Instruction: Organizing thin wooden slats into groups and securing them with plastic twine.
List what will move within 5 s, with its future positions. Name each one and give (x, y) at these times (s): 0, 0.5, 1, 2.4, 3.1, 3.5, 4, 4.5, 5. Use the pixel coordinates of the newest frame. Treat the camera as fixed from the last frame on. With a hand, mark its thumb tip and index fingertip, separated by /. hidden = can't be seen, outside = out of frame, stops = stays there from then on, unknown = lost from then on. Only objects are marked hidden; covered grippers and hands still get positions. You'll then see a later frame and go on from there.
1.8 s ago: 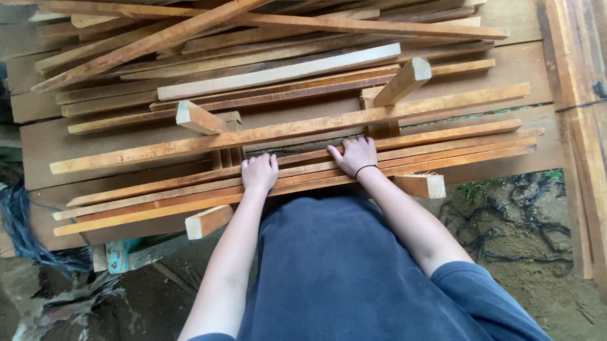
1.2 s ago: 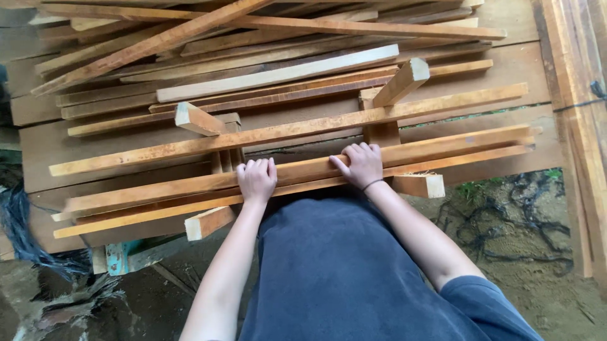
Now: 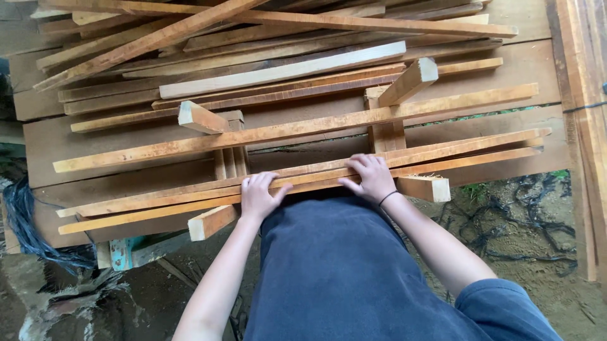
mottled golden wooden slat: (298, 128) (301, 133) (307, 164) stops
pointed orange wooden slat: (307, 171) (304, 171) hidden hidden hidden hidden (307, 154) stops
left hand: (290, 187)/(279, 176) (274, 146)/(268, 131) (281, 173)/(277, 163) (284, 157)/(277, 166) (282, 159)/(277, 160) (293, 188)/(285, 174) (284, 161)/(280, 152) (291, 165)/(278, 155) (295, 168)/(279, 153)
right hand: (340, 181)/(347, 163) (336, 138)/(340, 118) (336, 161)/(342, 153) (327, 154)/(340, 155) (336, 150)/(345, 152) (330, 181)/(334, 162) (329, 154)/(334, 147) (324, 161)/(335, 147) (325, 161)/(333, 144)

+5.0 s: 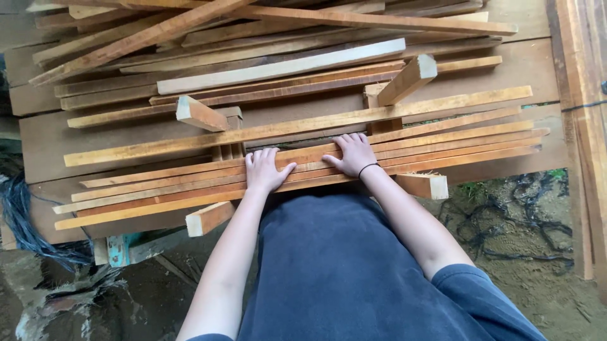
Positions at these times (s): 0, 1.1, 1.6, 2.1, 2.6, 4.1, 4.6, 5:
long yellowish wooden slat: (299, 125) (299, 125) (299, 125) (299, 125) (299, 125) (299, 125) (299, 125) (298, 141)
left hand: (294, 166)/(278, 151) (283, 155)/(270, 153) (282, 162)/(277, 162) (276, 164)/(271, 165) (278, 176)/(276, 178) (282, 161)/(273, 159) (276, 143)/(265, 120) (276, 153)/(266, 141)
right hand: (324, 158)/(332, 142) (331, 148)/(336, 141) (336, 149)/(339, 150) (327, 153)/(341, 148) (334, 171)/(340, 167) (329, 156)/(338, 147) (336, 137)/(346, 110) (335, 142)/(343, 124)

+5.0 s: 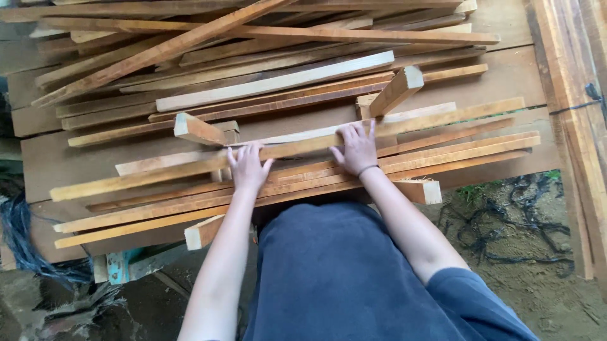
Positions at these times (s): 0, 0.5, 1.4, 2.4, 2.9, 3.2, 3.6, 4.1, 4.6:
long yellowish wooden slat: (294, 148) (298, 180) stops
pale cracked wooden slat: (289, 137) (289, 137) (293, 155) (293, 163) (295, 160) (294, 162) (295, 165) (297, 160) (294, 160)
left hand: (273, 160)/(263, 148) (276, 177)/(273, 178) (280, 162)/(269, 157) (272, 160)/(266, 165) (269, 161)/(268, 163) (268, 160)/(267, 164) (270, 157)/(263, 166) (274, 159)/(271, 161) (271, 156)/(267, 160)
right hand: (331, 148)/(338, 130) (332, 171)/(339, 165) (325, 152)/(339, 146) (326, 158)/(337, 148) (328, 160)/(338, 150) (328, 159)/(339, 151) (328, 157)/(342, 154) (325, 156)/(338, 148) (328, 155)/(339, 147)

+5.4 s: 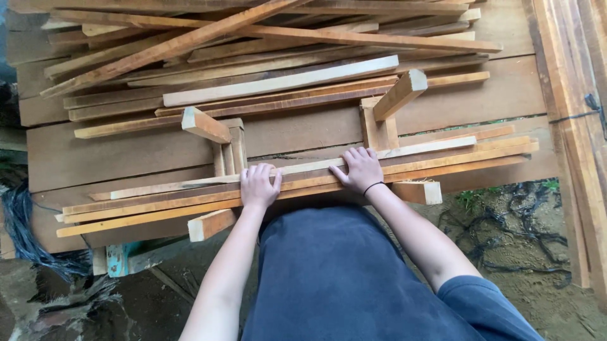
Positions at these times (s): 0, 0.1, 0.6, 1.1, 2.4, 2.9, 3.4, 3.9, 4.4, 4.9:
left hand: (280, 173)/(273, 169) (280, 172)/(273, 168) (294, 205)/(283, 166) (281, 202)/(280, 162) (280, 204)/(278, 163) (281, 203)/(280, 164) (282, 203)/(280, 164) (284, 205)/(281, 166) (263, 191)/(266, 203) (252, 180)/(254, 203)
right hand: (331, 168)/(342, 157) (331, 168)/(342, 157) (333, 201)/(333, 159) (340, 195)/(333, 155) (338, 192)/(329, 155) (338, 191)/(330, 156) (338, 193)/(331, 157) (337, 195)/(330, 159) (357, 194)/(358, 187) (360, 174)/(368, 187)

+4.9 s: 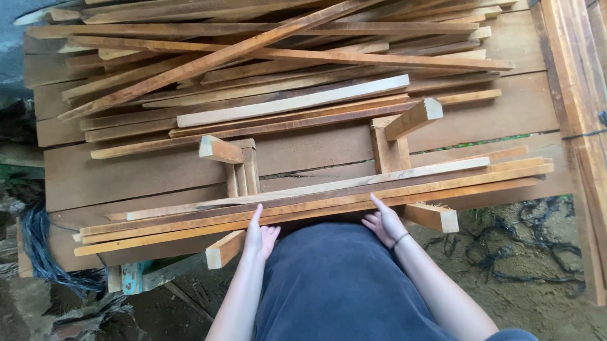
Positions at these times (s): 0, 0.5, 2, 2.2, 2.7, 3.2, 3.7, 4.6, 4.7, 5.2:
yellow-orange wooden slat: (311, 214) (308, 173) (311, 189) (306, 208) stops
long yellowish wooden slat: (316, 204) (312, 163) (309, 169) stops
pale cracked wooden slat: (311, 189) (307, 149) stops
left hand: (264, 202)/(264, 222) (263, 165)/(257, 182) (278, 198)/(276, 189) (286, 217)/(279, 209) (291, 214)/(279, 207) (296, 193)/(283, 209) (287, 222)/(281, 210) (282, 192)/(280, 182) (280, 191)/(281, 183) (287, 192)/(274, 186)
right hand: (370, 194)/(377, 205) (366, 148)/(375, 161) (364, 182)/(365, 174) (357, 205)/(358, 191) (346, 206)/(357, 191) (346, 192)/(356, 195) (358, 209)/(361, 194) (356, 179)/(359, 169) stops

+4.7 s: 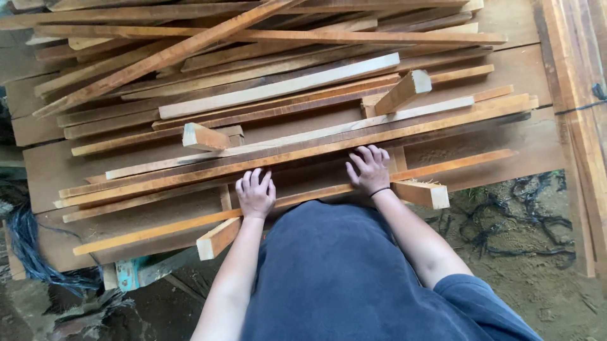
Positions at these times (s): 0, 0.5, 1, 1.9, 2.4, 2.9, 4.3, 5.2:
mottled golden wooden slat: hidden hidden hidden hidden hidden (305, 162) (306, 176) (305, 176)
gray-brown wooden slat: (298, 165) (300, 174) (302, 186) stops
left hand: (270, 180)/(271, 171) (278, 180)/(265, 175) (277, 178)/(267, 189) (274, 175)/(267, 184) (277, 178)/(264, 159) (286, 180)/(267, 162) (279, 172)/(272, 179) (275, 172)/(269, 180)
right hand: (347, 162)/(350, 155) (345, 164)/(352, 156) (342, 169)/(356, 172) (340, 170)/(357, 171) (343, 167)/(350, 143) (339, 169)/(348, 146) (344, 161)/(352, 161) (342, 159)/(351, 161)

